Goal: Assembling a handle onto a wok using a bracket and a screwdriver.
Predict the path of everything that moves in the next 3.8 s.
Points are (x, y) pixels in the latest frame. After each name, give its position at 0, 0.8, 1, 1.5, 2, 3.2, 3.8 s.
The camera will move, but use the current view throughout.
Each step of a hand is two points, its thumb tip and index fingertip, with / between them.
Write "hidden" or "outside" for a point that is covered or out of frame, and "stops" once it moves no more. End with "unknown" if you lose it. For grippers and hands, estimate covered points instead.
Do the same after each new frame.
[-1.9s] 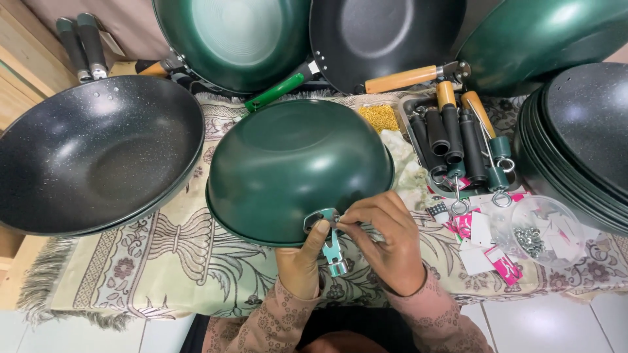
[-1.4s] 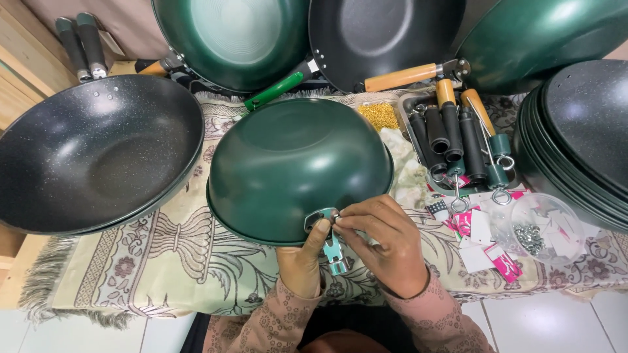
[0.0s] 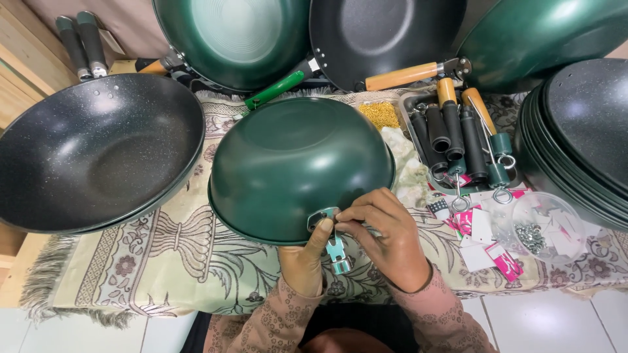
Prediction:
right hand: (338, 226)/(340, 217) (337, 230)/(341, 223) (339, 229)/(341, 223) (337, 230)/(338, 217) (338, 230)/(339, 217) (338, 230)/(335, 217) (329, 239)/(338, 217)

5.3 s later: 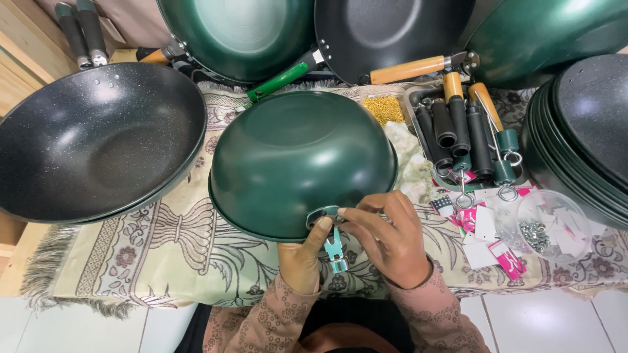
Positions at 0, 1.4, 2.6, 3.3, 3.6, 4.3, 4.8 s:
left hand: (327, 223)/(319, 207) (305, 224)/(306, 208) (313, 221)/(308, 205) (302, 221)/(308, 208) (313, 227)/(309, 207) stops
right hand: (341, 223)/(343, 211) (337, 224)/(346, 215) (346, 222)/(347, 211) (330, 268)/(333, 243) (330, 268)/(333, 243) (433, 219)/(432, 208) (431, 223)/(434, 214)

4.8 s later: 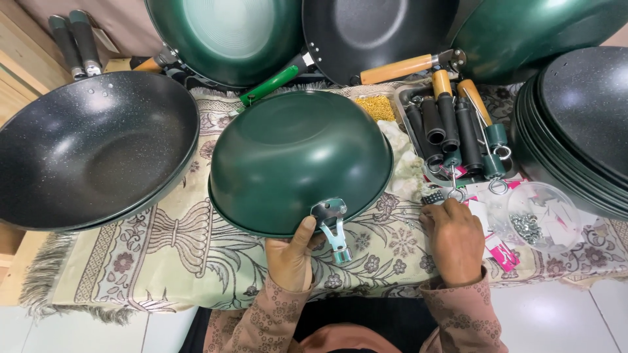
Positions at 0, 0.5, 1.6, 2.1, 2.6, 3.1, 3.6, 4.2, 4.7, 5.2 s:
right hand: (424, 219)/(427, 209) (338, 230)/(331, 220) (356, 294)/(348, 286) (366, 311)/(358, 303) (342, 225)/(333, 217) (341, 225)/(332, 218) (358, 227)/(354, 219) (406, 223)/(411, 222) (401, 226)/(405, 225) (335, 215)/(334, 211)

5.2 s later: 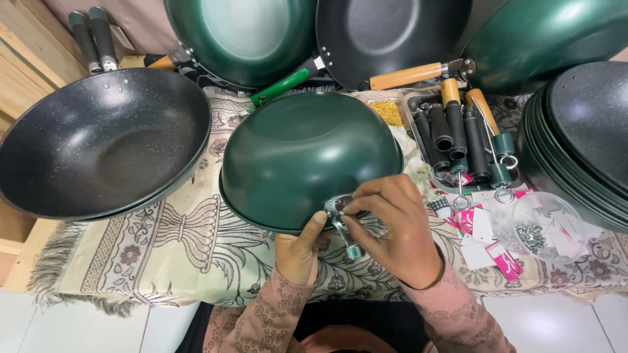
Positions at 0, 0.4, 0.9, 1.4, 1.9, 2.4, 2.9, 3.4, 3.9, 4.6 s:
metal handle bracket: (343, 227) (349, 238) (352, 243) (353, 244) (355, 247) (356, 246) (354, 244) (352, 242) (346, 230) (345, 231)
small metal nut: (342, 213) (330, 215) hidden hidden hidden hidden hidden hidden (329, 217) (328, 217)
left hand: (324, 217)/(311, 198) (324, 217)/(312, 199) (324, 218)/(314, 201) (322, 219)/(315, 200) (320, 220)/(315, 200) (317, 217)/(312, 197) (315, 219)/(310, 199) stops
right hand: (346, 213)/(345, 209) (336, 213)/(337, 215) (331, 216)/(336, 213) (323, 212)/(331, 215) (321, 212)/(328, 215) (323, 214)/(328, 212) (323, 223)/(326, 214) (335, 228)/(331, 212) (360, 218)/(338, 213) (350, 220)/(333, 211)

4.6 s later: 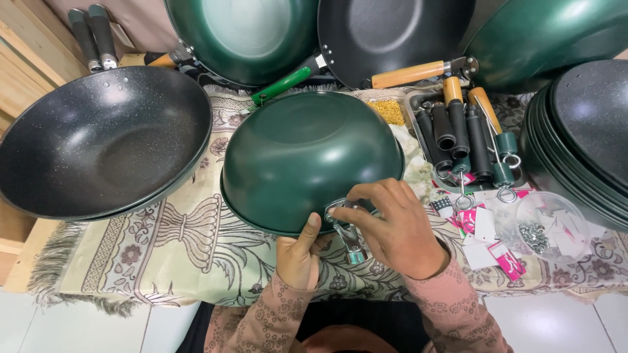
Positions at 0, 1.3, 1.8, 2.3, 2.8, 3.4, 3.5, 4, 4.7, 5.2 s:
metal handle bracket: (346, 231) (331, 228) (333, 229) (334, 228) (337, 225) (334, 225) (335, 222) (337, 225) (337, 226) (338, 230)
small metal nut: (330, 217) (315, 216) (316, 216) (316, 215) (319, 212) (316, 212) (316, 209) (319, 213) stops
small metal nut: hidden hidden hidden hidden hidden hidden hidden hidden (343, 205) (322, 204)
left hand: (313, 219)/(317, 209) (299, 217)/(297, 199) (301, 216)/(299, 197) (301, 215)/(298, 196) (304, 214)/(304, 198) (301, 211)/(304, 200) (301, 211)/(305, 200) (304, 214)/(307, 201) (305, 214)/(309, 203) (308, 215)/(305, 196)
right hand: (353, 220)/(335, 211) (409, 220)/(416, 218) (366, 221)/(362, 215) (334, 220)/(328, 203) (343, 229)/(334, 204) (372, 241)/(363, 224) (402, 229)/(400, 215) (421, 236)/(424, 227) (348, 217)/(351, 209) (326, 201)/(324, 205)

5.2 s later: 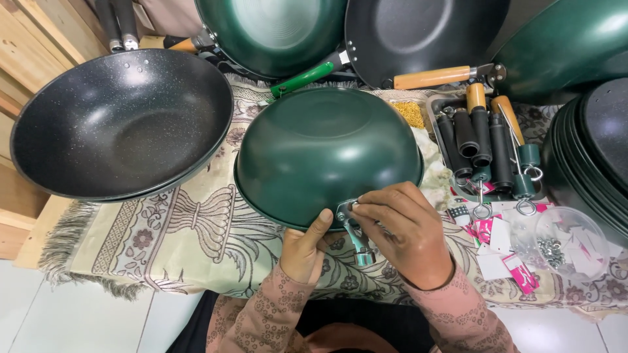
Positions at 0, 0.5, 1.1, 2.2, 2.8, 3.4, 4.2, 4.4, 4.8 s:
right hand: (355, 204)/(354, 208) (356, 202)/(354, 202) (348, 205)/(350, 205) (388, 204)/(358, 201) (382, 204)/(353, 200) (388, 205)/(363, 202) (388, 212)/(373, 199) stops

